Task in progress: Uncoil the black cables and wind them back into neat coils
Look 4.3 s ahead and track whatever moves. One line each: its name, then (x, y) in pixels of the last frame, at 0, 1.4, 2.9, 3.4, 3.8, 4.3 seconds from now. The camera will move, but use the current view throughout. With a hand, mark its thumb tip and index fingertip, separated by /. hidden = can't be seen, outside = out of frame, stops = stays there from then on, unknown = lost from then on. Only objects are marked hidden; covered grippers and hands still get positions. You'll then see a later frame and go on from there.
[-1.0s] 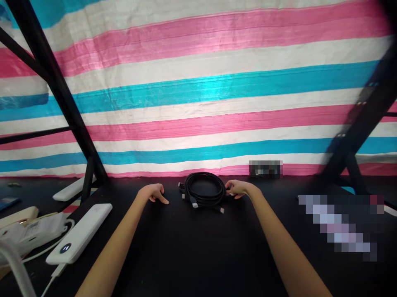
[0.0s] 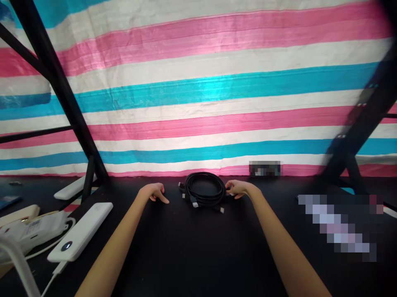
bundle of coiled black cables: (205, 189) (205, 189) (205, 189) (202, 189) (196, 190) (197, 191)
left hand: (165, 196)/(164, 195) (165, 196)/(164, 195) (165, 196)/(164, 195) (165, 196)/(164, 195) (166, 195)/(164, 193) (199, 187)/(194, 182)
right hand: (223, 194)/(225, 189) (224, 193)/(225, 190) (222, 177)/(225, 188) (216, 180)/(223, 192) stops

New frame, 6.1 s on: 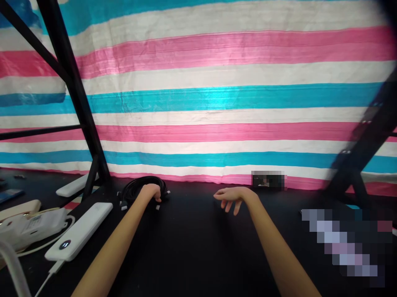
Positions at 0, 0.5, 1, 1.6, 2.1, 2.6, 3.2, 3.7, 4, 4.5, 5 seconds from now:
black cable: hidden hidden hidden (144, 179) (143, 180) (136, 159) (165, 160) (187, 162) (196, 151) (192, 162) (184, 158)
right hand: (211, 197)/(215, 199) (212, 199)/(214, 200) (214, 198)/(213, 200) (214, 198)/(214, 200) (214, 198)/(214, 200) (211, 199)/(215, 201) (182, 172)/(177, 165) (231, 144)/(228, 142) (287, 138)/(286, 138) (290, 146)/(290, 133) (283, 133)/(272, 134)

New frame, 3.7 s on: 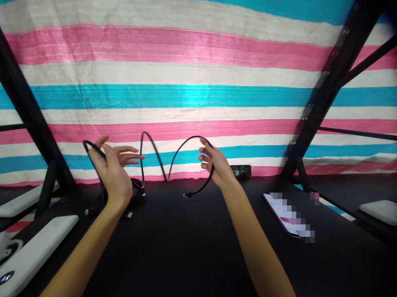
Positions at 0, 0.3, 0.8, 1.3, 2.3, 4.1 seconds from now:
black cable: (158, 161) (167, 149) (162, 161) (152, 157) (136, 169) (134, 162)
left hand: (108, 142)/(112, 139) (55, 145)/(55, 138) (51, 143)/(53, 141) (36, 131)/(68, 128) (20, 128)/(25, 121) outside/(3, 126)
right hand: (202, 140)/(200, 139) (248, 133)/(247, 133) (249, 140)/(248, 129) (241, 129)/(233, 130) (212, 180)/(212, 186) unknown

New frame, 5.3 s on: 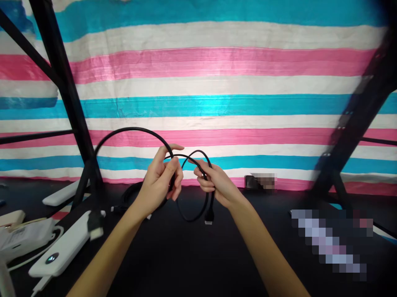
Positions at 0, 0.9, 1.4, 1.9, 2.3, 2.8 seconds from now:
black cable: (181, 173) (197, 195) (192, 180) (193, 186) (194, 195) (184, 169)
left hand: (181, 157)/(184, 150) (194, 176)/(187, 158) (179, 163)/(169, 174) (182, 164)/(174, 176) (192, 175)/(184, 188) (165, 156)/(151, 170)
right hand: (197, 159)/(195, 169) (205, 174)/(192, 168) (209, 161)/(208, 156) (205, 157)/(197, 151) (189, 170)/(190, 169) (207, 153)/(210, 167)

